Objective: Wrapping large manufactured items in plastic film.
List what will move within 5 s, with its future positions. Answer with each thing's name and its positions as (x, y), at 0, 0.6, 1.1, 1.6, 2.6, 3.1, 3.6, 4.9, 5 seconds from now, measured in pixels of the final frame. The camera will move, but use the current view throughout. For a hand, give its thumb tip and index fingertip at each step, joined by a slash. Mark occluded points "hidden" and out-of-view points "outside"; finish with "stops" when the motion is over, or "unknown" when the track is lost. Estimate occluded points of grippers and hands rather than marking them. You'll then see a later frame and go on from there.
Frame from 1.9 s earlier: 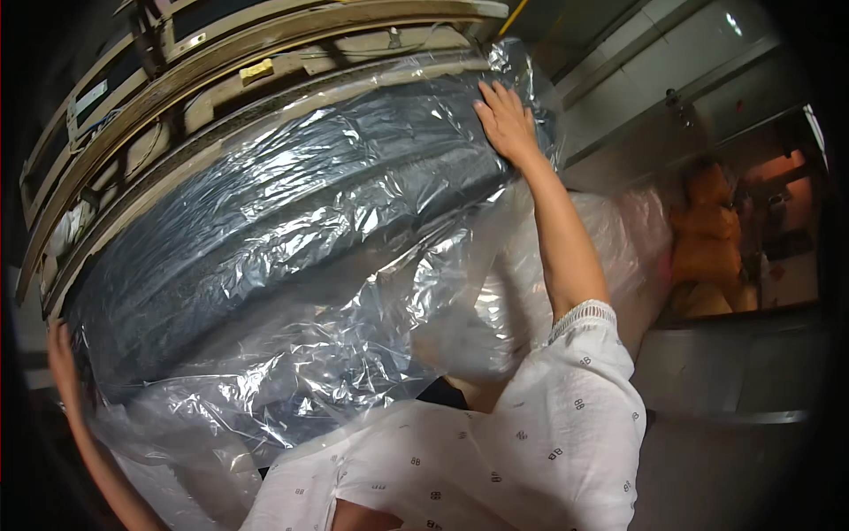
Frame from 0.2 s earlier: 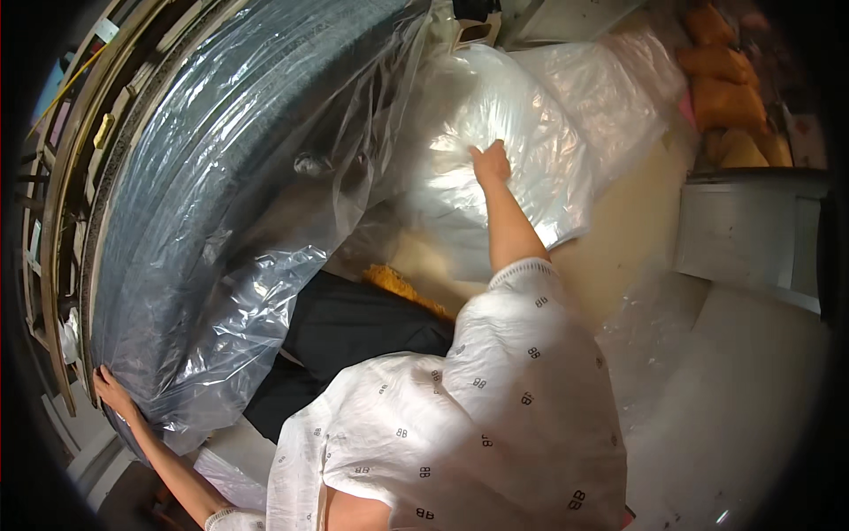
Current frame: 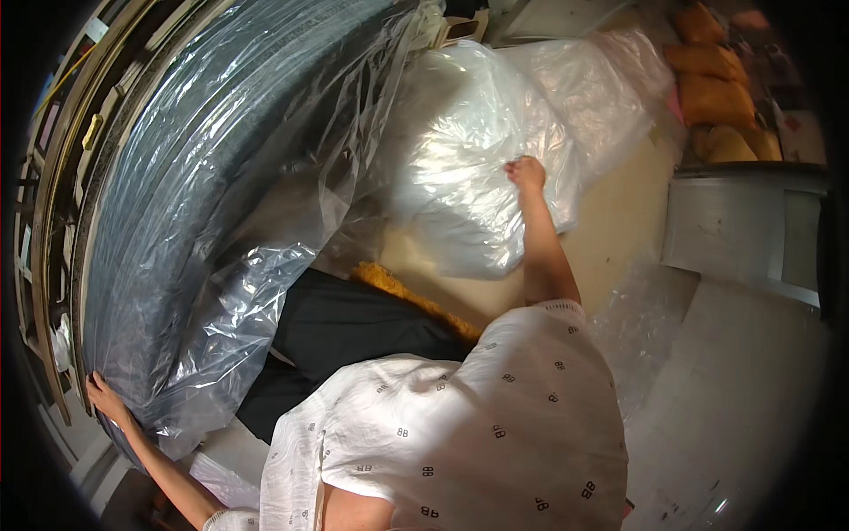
large clear plastic sheet: (491, 157) (514, 179) (487, 178) (491, 177) (513, 185) (644, 405) (167, 346) (157, 429) (156, 432)
left hand: (93, 375)/(85, 375) (349, 185)/(347, 147) (405, 172)/(405, 173) (414, 164)/(404, 137) (390, 179)/(399, 187) (271, 215)/(292, 237) unknown
right hand: (517, 155)/(513, 157) (510, 182)/(500, 187) (549, 212)/(543, 213) (574, 237)/(560, 234) (490, 267)/(480, 265) (543, 138)/(531, 119) (265, 501)/(220, 476) (138, 392)/(110, 386) (118, 385)/(88, 375)

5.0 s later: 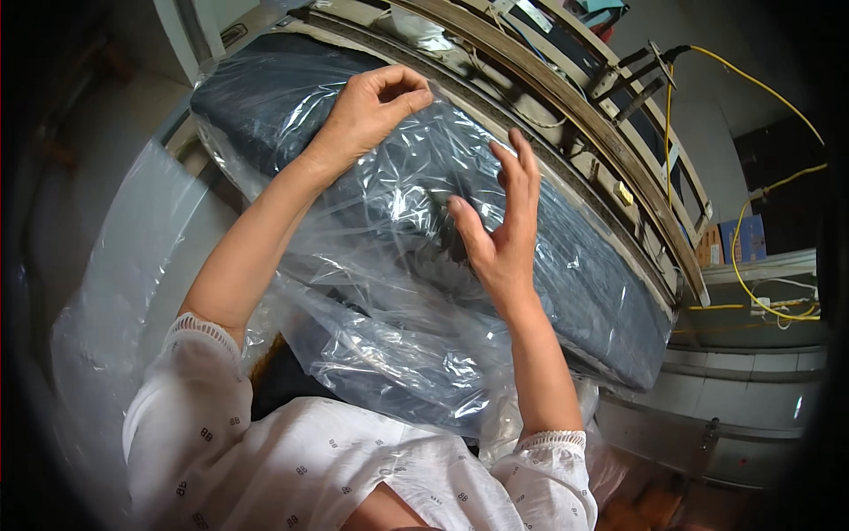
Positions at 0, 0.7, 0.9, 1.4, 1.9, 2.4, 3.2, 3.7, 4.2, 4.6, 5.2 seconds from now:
clear plastic sheet: (557, 279) (557, 279) (557, 279) (557, 279) (557, 279) (557, 279) (522, 338) (586, 321) (465, 239) (459, 230) (472, 243)
large clear plastic sheet: (391, 259) (344, 235) (338, 223) (317, 228) (388, 307) (502, 301) (460, 312) (500, 269) (458, 246) (454, 237) (467, 242)
left hand: (429, 99)/(424, 100) (201, 82)/(197, 85) (207, 74)/(208, 76) (185, 68)/(190, 65) (203, 44)/(203, 42) (173, 40)/(170, 41) (60, 115)/(68, 112) (135, 25)/(148, 15) (314, 18)/(313, 18) (316, 16)/(308, 25) (311, 21)/(305, 26)
right hand: (458, 203)/(489, 155) (587, 289)/(581, 294) (582, 282)/(575, 286) (573, 287)/(575, 293) (536, 432)/(538, 429) (688, 353)/(700, 344) (619, 304)/(626, 289) (719, 298)/(717, 290) (675, 305)/(675, 306) (679, 303)/(680, 312) (689, 318)/(686, 319)

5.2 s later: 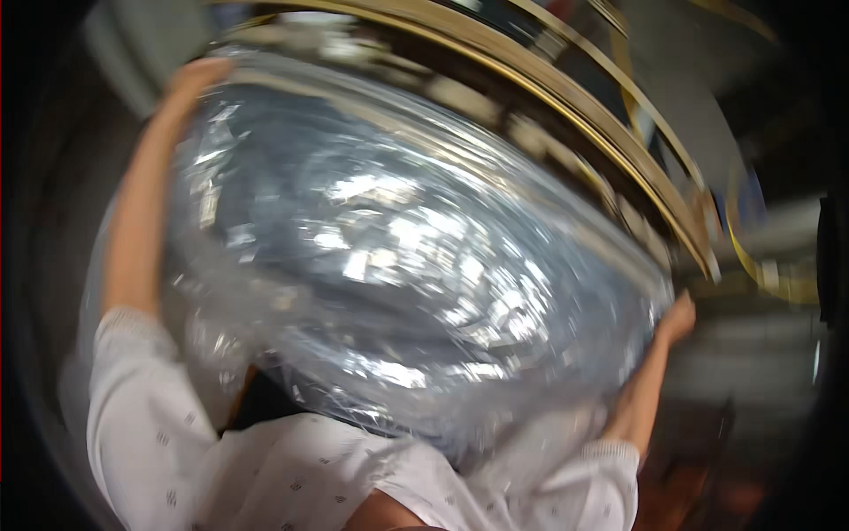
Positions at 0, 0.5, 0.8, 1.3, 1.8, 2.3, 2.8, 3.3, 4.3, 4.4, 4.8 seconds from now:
large clear plastic sheet: (398, 259) (501, 330) (516, 340) (485, 333) (443, 336) (426, 321) (425, 275) (439, 275) (343, 265) (358, 255) (354, 228)
left hand: (217, 56)/(217, 60) (281, 98)/(287, 89) (344, 174)/(335, 172) (171, 175)/(171, 172) (78, 247)/(81, 235) (97, 168)/(100, 154) (237, 51)/(241, 50) (226, 50)/(224, 58) (446, 159)/(444, 135) (387, 184)/(390, 146) (164, 235)/(154, 215)
right hand: (684, 296)/(681, 298) (628, 338)/(644, 326) (638, 336)/(650, 326) (612, 318)/(631, 292) (578, 300)/(587, 277) (658, 250)/(657, 247) (640, 252)/(639, 255) (652, 258)/(652, 271) (514, 322)/(515, 281) (528, 318)/(535, 276) (564, 286)/(577, 252)

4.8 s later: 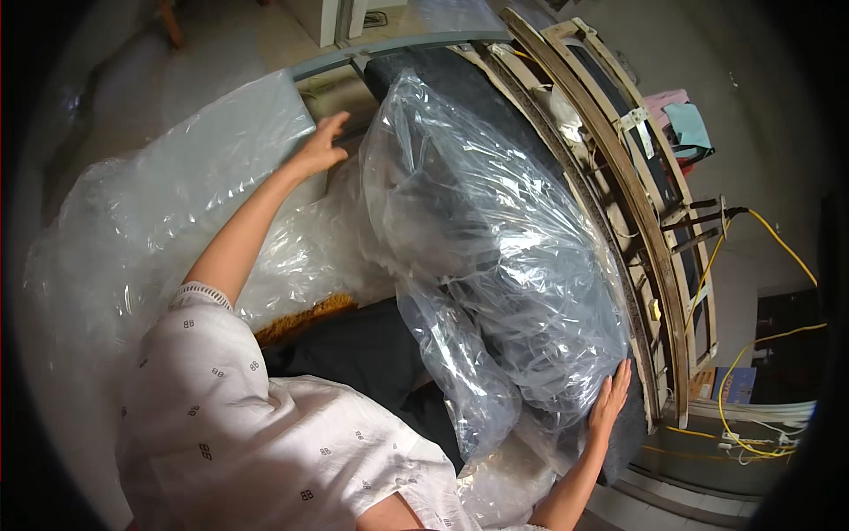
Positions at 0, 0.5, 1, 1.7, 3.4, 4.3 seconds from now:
large clear plastic sheet: (491, 259) (488, 249) (481, 236) (585, 351) (599, 398) (570, 429)
left hand: (346, 145)/(350, 123) (350, 173)/(359, 157) (345, 150)/(347, 148) (507, 420)/(521, 419) (615, 375)/(629, 356) (573, 386)/(563, 391)
right hand: (610, 379)/(626, 361) (489, 315)/(499, 300) (490, 315)/(490, 310) (577, 391)/(616, 356) (618, 374)/(621, 358) (652, 428)/(650, 429)

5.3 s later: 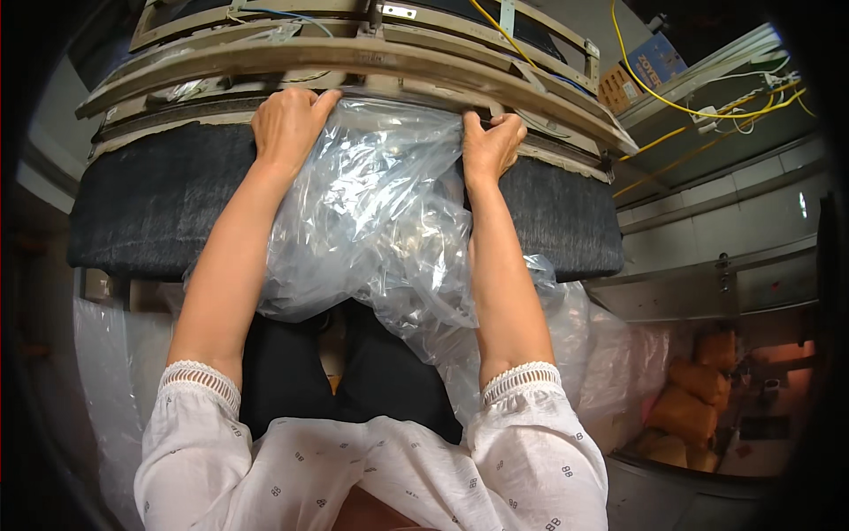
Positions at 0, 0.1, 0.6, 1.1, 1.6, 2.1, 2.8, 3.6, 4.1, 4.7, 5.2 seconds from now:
large clear plastic sheet: (378, 219) (379, 219) (372, 215) (326, 271) (327, 318) (354, 350) (315, 396) (334, 325) (498, 294) (370, 281) (292, 248)
left hand: (336, 97)/(311, 113) (334, 96)/(308, 115) (323, 101)/(310, 108) (205, 217)/(220, 228) (383, 171)/(391, 138) (404, 254)/(404, 233) (207, 304)/(208, 297) (90, 145)/(90, 139) (70, 189)/(66, 187) (60, 204)/(57, 205) (90, 164)/(92, 164)
right hand: (475, 116)/(494, 122) (479, 117)/(500, 126) (478, 115)/(487, 133) (418, 185)/(416, 184) (422, 262)/(429, 247) (429, 281)/(413, 262) (358, 376)/(358, 367) (521, 410)/(526, 403) (753, 257)/(760, 261) (601, 198)/(601, 191) (401, 195)/(387, 190)

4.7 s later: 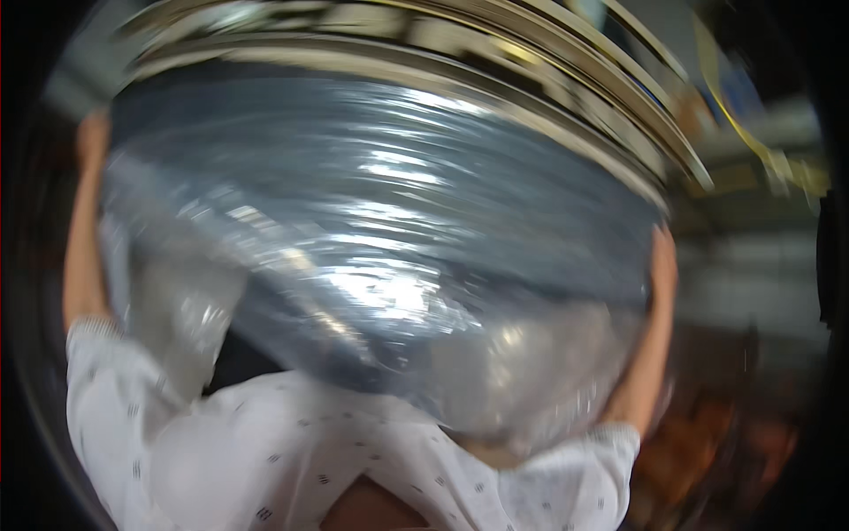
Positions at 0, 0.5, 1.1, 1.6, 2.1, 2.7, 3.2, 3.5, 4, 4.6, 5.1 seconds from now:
large clear plastic sheet: (391, 252) (322, 197) (166, 247) (307, 300) (433, 257) (412, 244) (399, 245) (400, 249) (352, 192) (359, 188) (371, 190)
left hand: (98, 116)/(96, 116) (131, 80)/(133, 81) (106, 96)/(109, 95) (123, 81)/(124, 82) (116, 98)/(116, 95) (103, 118)/(102, 112) (56, 174)/(58, 164) (56, 178)/(59, 168) (144, 61)/(149, 59) (146, 52)/(150, 54) (139, 61)/(141, 62)
right hand: (660, 232)/(661, 224) (441, 167)/(428, 156) (385, 483)/(378, 451) (686, 427)/(697, 390) (660, 322)/(683, 296) (644, 230)/(658, 233) (620, 195)/(625, 194) (661, 184)/(661, 178) (669, 199)/(670, 197) (676, 196)/(681, 206) (671, 202)/(674, 208)

